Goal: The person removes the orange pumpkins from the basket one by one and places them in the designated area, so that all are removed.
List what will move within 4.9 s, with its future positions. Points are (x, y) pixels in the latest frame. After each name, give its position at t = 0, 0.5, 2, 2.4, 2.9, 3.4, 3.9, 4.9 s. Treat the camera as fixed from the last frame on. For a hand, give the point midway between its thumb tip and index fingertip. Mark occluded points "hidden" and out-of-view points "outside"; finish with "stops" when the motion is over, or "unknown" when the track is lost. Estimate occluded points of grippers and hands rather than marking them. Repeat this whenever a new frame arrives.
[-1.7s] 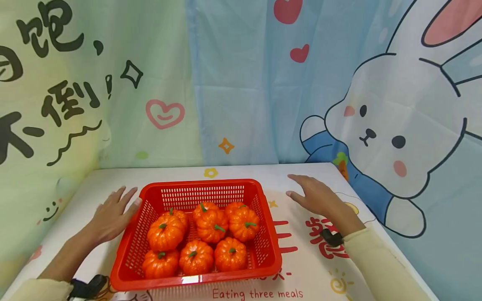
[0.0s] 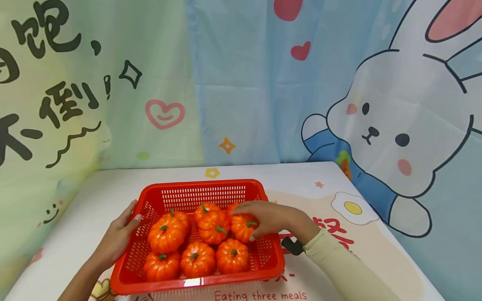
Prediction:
small orange pumpkin: (244, 226) (244, 224) (282, 189) (287, 196) (286, 200) stops
right hand: (247, 225) (247, 222) (287, 183) (291, 187) (289, 192) (289, 192) (286, 184) (239, 193)

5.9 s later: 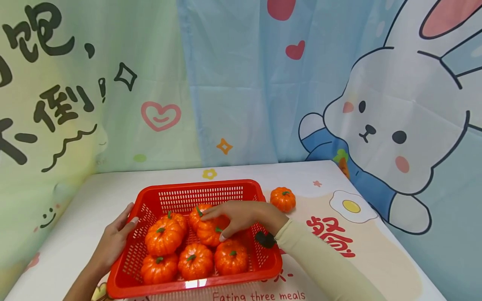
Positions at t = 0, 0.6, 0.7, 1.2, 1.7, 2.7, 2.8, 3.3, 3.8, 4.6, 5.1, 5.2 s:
small orange pumpkin: (213, 229) (211, 230) (211, 230) (209, 228) (217, 214) (260, 183) (268, 178) (299, 178) (307, 189) (308, 201) stops
right hand: (218, 226) (214, 227) (214, 227) (213, 223) (220, 208) (266, 176) (273, 172) (303, 172) (310, 181) (308, 192) (307, 186) (305, 182)

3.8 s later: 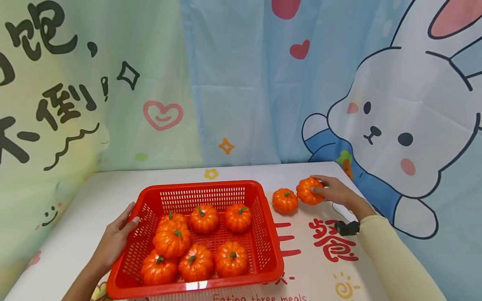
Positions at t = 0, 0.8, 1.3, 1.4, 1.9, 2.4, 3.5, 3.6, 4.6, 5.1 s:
small orange pumpkin: (310, 191) (311, 203) stops
small orange pumpkin: (172, 240) (172, 240) (172, 240) (172, 240) (172, 240) (172, 240) (172, 240) (172, 240) (179, 238) (200, 217)
right hand: (313, 183) (311, 193) (310, 188) (308, 183) (280, 170) (238, 180) (175, 226) (175, 229) (182, 231) (204, 208)

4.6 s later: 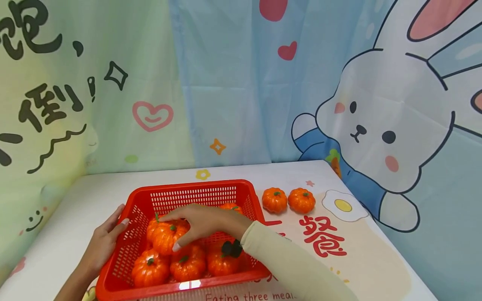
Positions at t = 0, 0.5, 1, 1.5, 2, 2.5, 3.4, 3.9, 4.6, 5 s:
small orange pumpkin: (170, 237) (192, 215) (221, 188) (267, 179) (301, 178) (322, 185) (329, 200) stops
right hand: (174, 231) (196, 207) (227, 184) (273, 176) (306, 175) (326, 179) (333, 194) (333, 191) (303, 175) (281, 173)

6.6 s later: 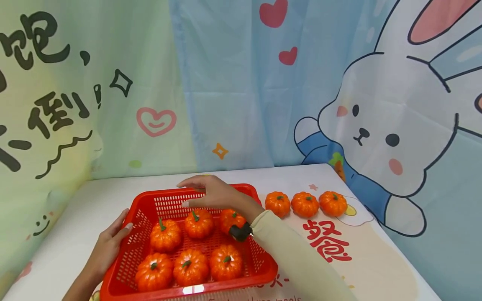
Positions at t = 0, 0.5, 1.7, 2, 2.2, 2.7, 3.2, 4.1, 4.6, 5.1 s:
orange pumpkin with long stem: (166, 236) (166, 236) (164, 237) (164, 238) (164, 237) (160, 233) (162, 225) (186, 203) (202, 196) (220, 191)
right hand: (188, 195) (172, 208) (171, 232) (171, 233) (172, 233) (170, 227) (172, 218) (196, 196) (212, 190) (231, 186)

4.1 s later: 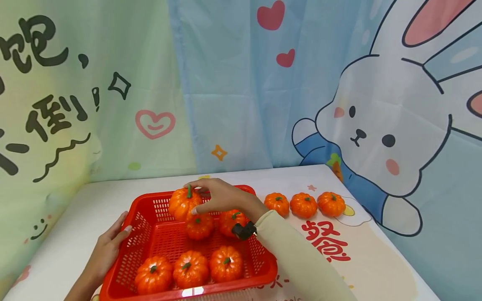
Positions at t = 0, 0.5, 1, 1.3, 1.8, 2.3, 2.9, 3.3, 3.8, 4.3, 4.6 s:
orange pumpkin with long stem: (185, 205) (201, 198) (220, 193) (235, 188) (258, 189) (277, 201) (283, 219) (284, 228) (279, 230) stops
right hand: (196, 198) (211, 192) (230, 187) (244, 183) (267, 184) (288, 195) (291, 214) (290, 222) (289, 218) (279, 201) (266, 192)

